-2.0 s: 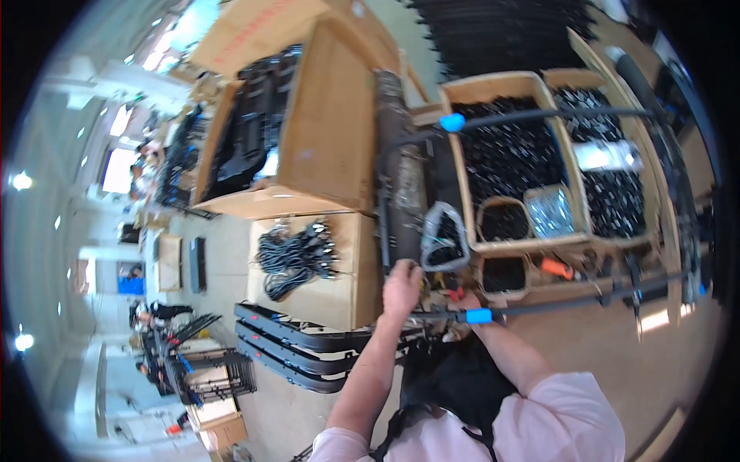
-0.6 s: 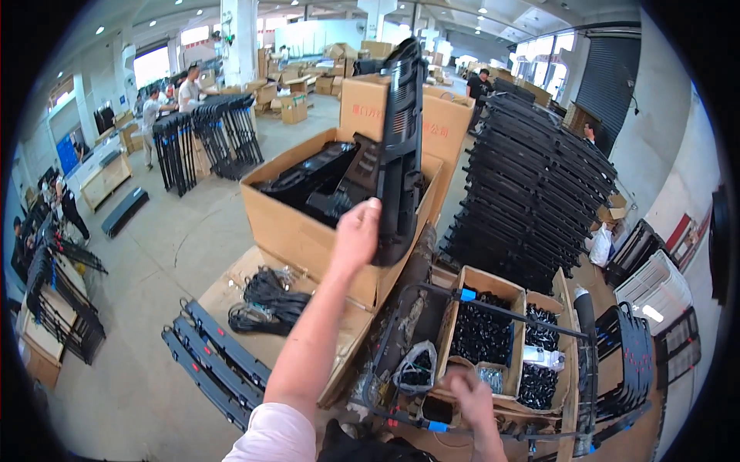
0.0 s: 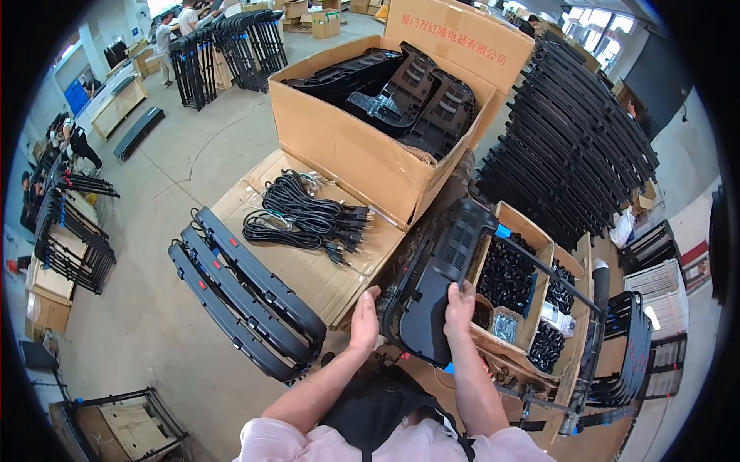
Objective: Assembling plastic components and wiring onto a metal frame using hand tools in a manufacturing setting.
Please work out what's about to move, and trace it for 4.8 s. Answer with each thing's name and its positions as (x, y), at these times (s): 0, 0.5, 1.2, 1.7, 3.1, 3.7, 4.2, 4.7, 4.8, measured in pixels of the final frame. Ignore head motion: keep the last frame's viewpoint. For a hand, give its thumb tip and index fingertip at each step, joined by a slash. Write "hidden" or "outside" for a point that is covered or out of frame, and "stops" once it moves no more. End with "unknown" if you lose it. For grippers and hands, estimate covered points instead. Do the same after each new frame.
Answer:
black vented plastic cover: (445, 277) (432, 275) stops
orange pneumatic screwdriver: (482, 363) (482, 363) (482, 363) (482, 363) (507, 422) (546, 409) (554, 372) (531, 354) (528, 349)
left hand: (367, 296)/(377, 291) (394, 317)/(387, 299) (430, 389)/(428, 389) (449, 349)/(450, 340) (454, 336)/(456, 343) (458, 344)/(458, 350) (444, 378)/(442, 383) (444, 350)/(444, 343) (444, 345)/(444, 339)
right hand: (455, 283)/(460, 279) (438, 286)/(444, 282) (495, 363)/(488, 363) (467, 370)/(459, 372) (493, 421)/(495, 412) (523, 407)/(536, 393) (534, 374)/(543, 346) (508, 356)/(515, 329) (505, 351)/(513, 325)

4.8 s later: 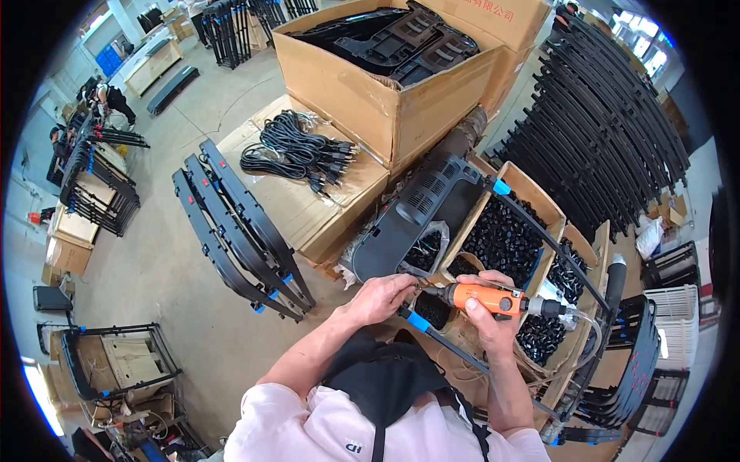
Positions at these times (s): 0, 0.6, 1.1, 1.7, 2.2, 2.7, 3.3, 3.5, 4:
orange pneumatic screwdriver: (490, 300) (482, 262) (471, 246) (455, 195) (439, 190) (428, 187) (449, 237) (455, 270) (461, 333)
handful of small black screws: hidden hidden hidden (388, 249) (396, 256) (395, 255) (390, 263) (399, 277) (403, 328)
left hand: (411, 290)/(413, 284) (408, 265)/(409, 260) (408, 261)/(413, 255) (388, 233)/(400, 239) (398, 241)/(412, 240) (395, 239)/(409, 239) (389, 240)/(401, 249) (398, 254)/(409, 262) (403, 305)/(414, 311)
right hand: (469, 303)/(484, 274) (460, 262)/(475, 240) (448, 249)/(463, 224) (431, 195)/(446, 176) (416, 192)/(428, 175) (409, 191)/(416, 178) (426, 243)/(440, 214) (435, 277)/(450, 248) (441, 337)/(455, 311)

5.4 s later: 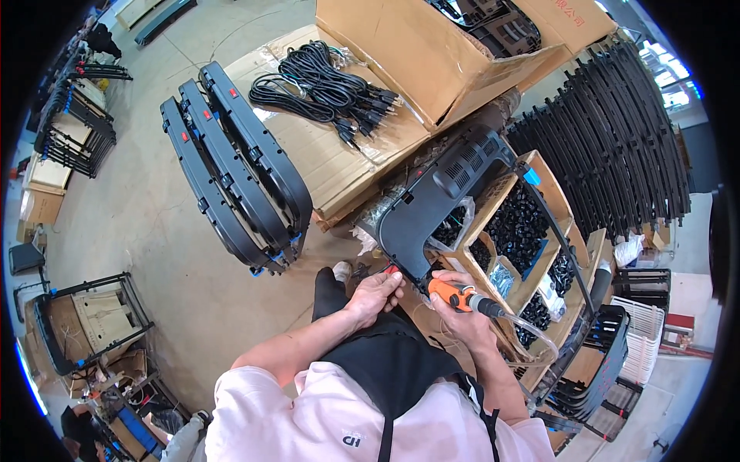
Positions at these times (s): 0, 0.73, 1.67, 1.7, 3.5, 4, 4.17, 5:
orange pneumatic screwdriver: (456, 296) (464, 299) (434, 282) (431, 282) (457, 252) (442, 228) (438, 225) (482, 230)
handful of small black screws: hidden (395, 287) hidden hidden (398, 248) (396, 247) stops
left hand: (398, 276)/(403, 285) (398, 262)/(407, 272) (405, 283)/(410, 291) (404, 283)/(409, 291) (399, 224)/(410, 230) (405, 240)/(419, 248) (405, 242)/(417, 254) (399, 220)/(406, 230)
right hand: (433, 297)/(442, 279) (440, 301)/(456, 274) (413, 283)/(425, 255) (410, 283)/(422, 254) (429, 255)/(447, 224) (418, 227)/(432, 201) (411, 226)/(422, 204) (453, 232)/(474, 202)

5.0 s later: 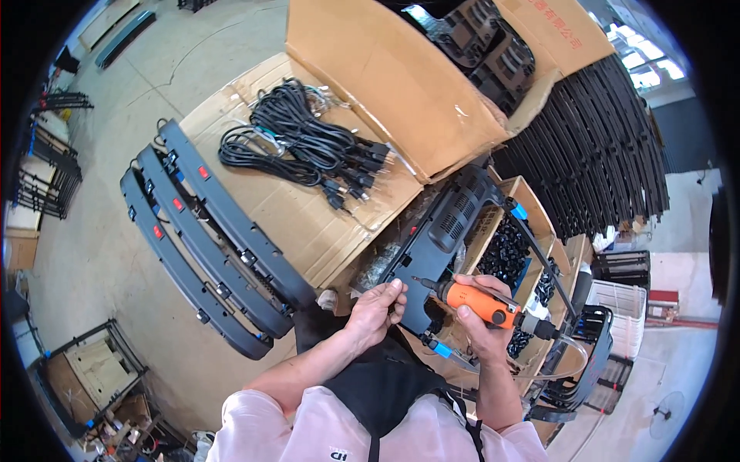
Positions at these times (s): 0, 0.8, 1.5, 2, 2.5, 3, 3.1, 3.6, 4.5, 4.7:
orange pneumatic screwdriver: (486, 306) (557, 255) (541, 196) (535, 192) (554, 196) (552, 196) (551, 196) (550, 193) (526, 170) (524, 167)
handful of small black screws: (393, 306) (492, 250) hidden hidden (483, 225) (485, 207) (486, 206) (488, 205) hidden hidden
left hand: (398, 281)/(405, 289) (493, 226)/(500, 235) (489, 238)/(494, 243) (486, 235)/(488, 239) (485, 206)/(488, 214) (481, 187)/(488, 189) (481, 187)/(489, 189) (485, 185)/(493, 189) (487, 210)/(489, 214) (484, 204)/(488, 210)
right hand: (459, 309)/(478, 279) (543, 254)/(553, 235) (529, 195)/(534, 184) (522, 195)/(524, 187) (542, 196)/(547, 181) (539, 197)/(545, 180) (538, 196)/(544, 179) (537, 192)/(542, 176) (509, 172)/(512, 164) (507, 172)/(512, 160)

